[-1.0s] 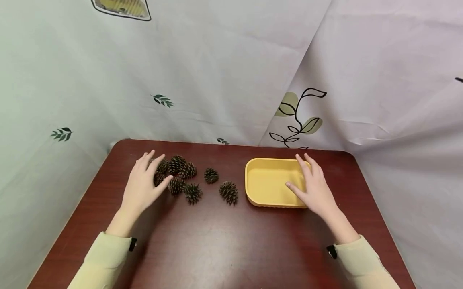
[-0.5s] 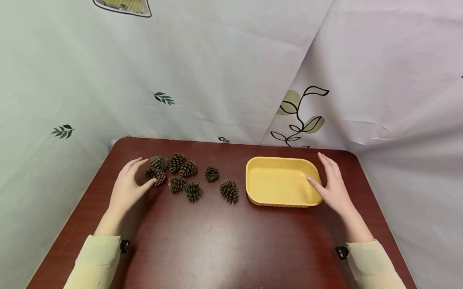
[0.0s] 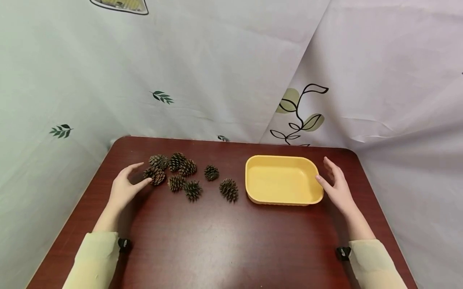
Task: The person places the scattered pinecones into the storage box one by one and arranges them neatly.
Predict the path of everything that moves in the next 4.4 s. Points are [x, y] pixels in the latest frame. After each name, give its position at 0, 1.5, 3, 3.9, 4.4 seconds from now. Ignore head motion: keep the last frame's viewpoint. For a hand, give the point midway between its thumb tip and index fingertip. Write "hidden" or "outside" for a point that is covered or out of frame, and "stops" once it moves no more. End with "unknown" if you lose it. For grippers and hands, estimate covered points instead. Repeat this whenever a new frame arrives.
brown pinecone: [155, 176] [156, 175] [220, 170] [256, 177] [260, 188]
left hand: [140, 172] [145, 174] [214, 168] [255, 177] [259, 188]
right hand: [320, 167] [317, 182] stops

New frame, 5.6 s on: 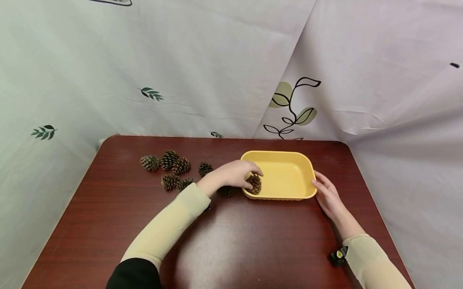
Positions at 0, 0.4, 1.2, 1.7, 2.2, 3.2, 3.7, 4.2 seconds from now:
brown pinecone: [150, 163] [150, 163] [150, 163] [150, 163] [150, 163] [151, 163] [150, 165] [159, 155]
left hand: [254, 183] [244, 175] [186, 151] [158, 150] [144, 153] [141, 160] [139, 164] [149, 153]

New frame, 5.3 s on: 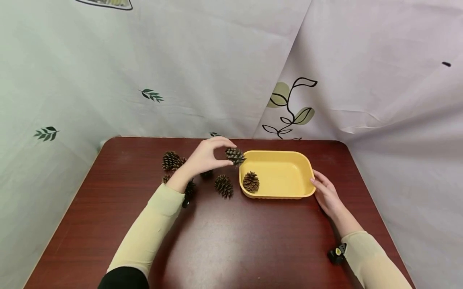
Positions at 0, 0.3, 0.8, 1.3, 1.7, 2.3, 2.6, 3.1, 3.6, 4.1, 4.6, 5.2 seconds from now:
brown pinecone: [235, 156] [250, 161] [265, 170] [269, 178] [267, 182] [267, 185] stops
left hand: [232, 156] [248, 160] [264, 171] [269, 179] [269, 184] [269, 186] [268, 187] [269, 187] [265, 183] [244, 171] [215, 159] [177, 155]

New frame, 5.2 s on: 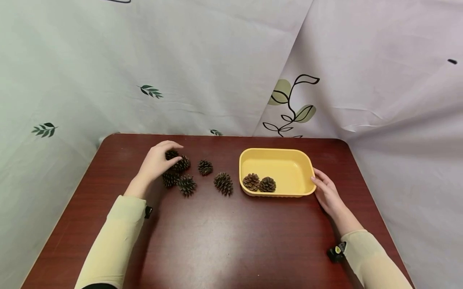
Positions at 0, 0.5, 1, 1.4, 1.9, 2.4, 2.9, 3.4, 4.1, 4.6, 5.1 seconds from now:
brown pinecone: [171, 157] [171, 157] [171, 157] [168, 157] [167, 155] [167, 154] [172, 148] [194, 146] [234, 146] [262, 156] [279, 168]
left hand: [176, 152] [161, 155] [155, 157] [158, 158] [156, 158] [156, 156] [160, 149] [184, 148] [225, 147] [255, 156] [274, 167]

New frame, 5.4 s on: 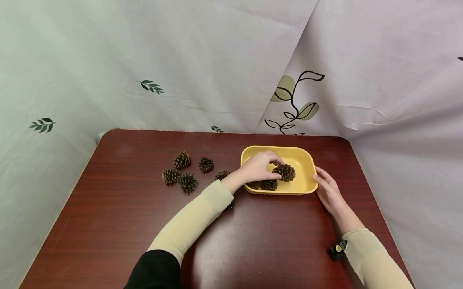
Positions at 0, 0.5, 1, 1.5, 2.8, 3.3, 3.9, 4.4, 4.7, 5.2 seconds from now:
brown pinecone: [284, 173] [286, 177] [284, 181] stops
left hand: [281, 171] [284, 177] [285, 180] [284, 183] [285, 184] [284, 181] [254, 161] [228, 154] [214, 154] [203, 159]

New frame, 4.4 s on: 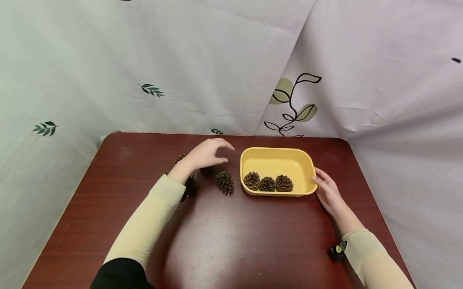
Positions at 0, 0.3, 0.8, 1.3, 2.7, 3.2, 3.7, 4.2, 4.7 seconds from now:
small brown pinecone: [207, 169] [207, 169] [207, 169] [204, 165] [211, 157] [234, 152] [263, 154] [284, 162] [298, 168]
left hand: [227, 155] [214, 156] [203, 161] [201, 164] [210, 158] [233, 153] [263, 156] [286, 164] [301, 172]

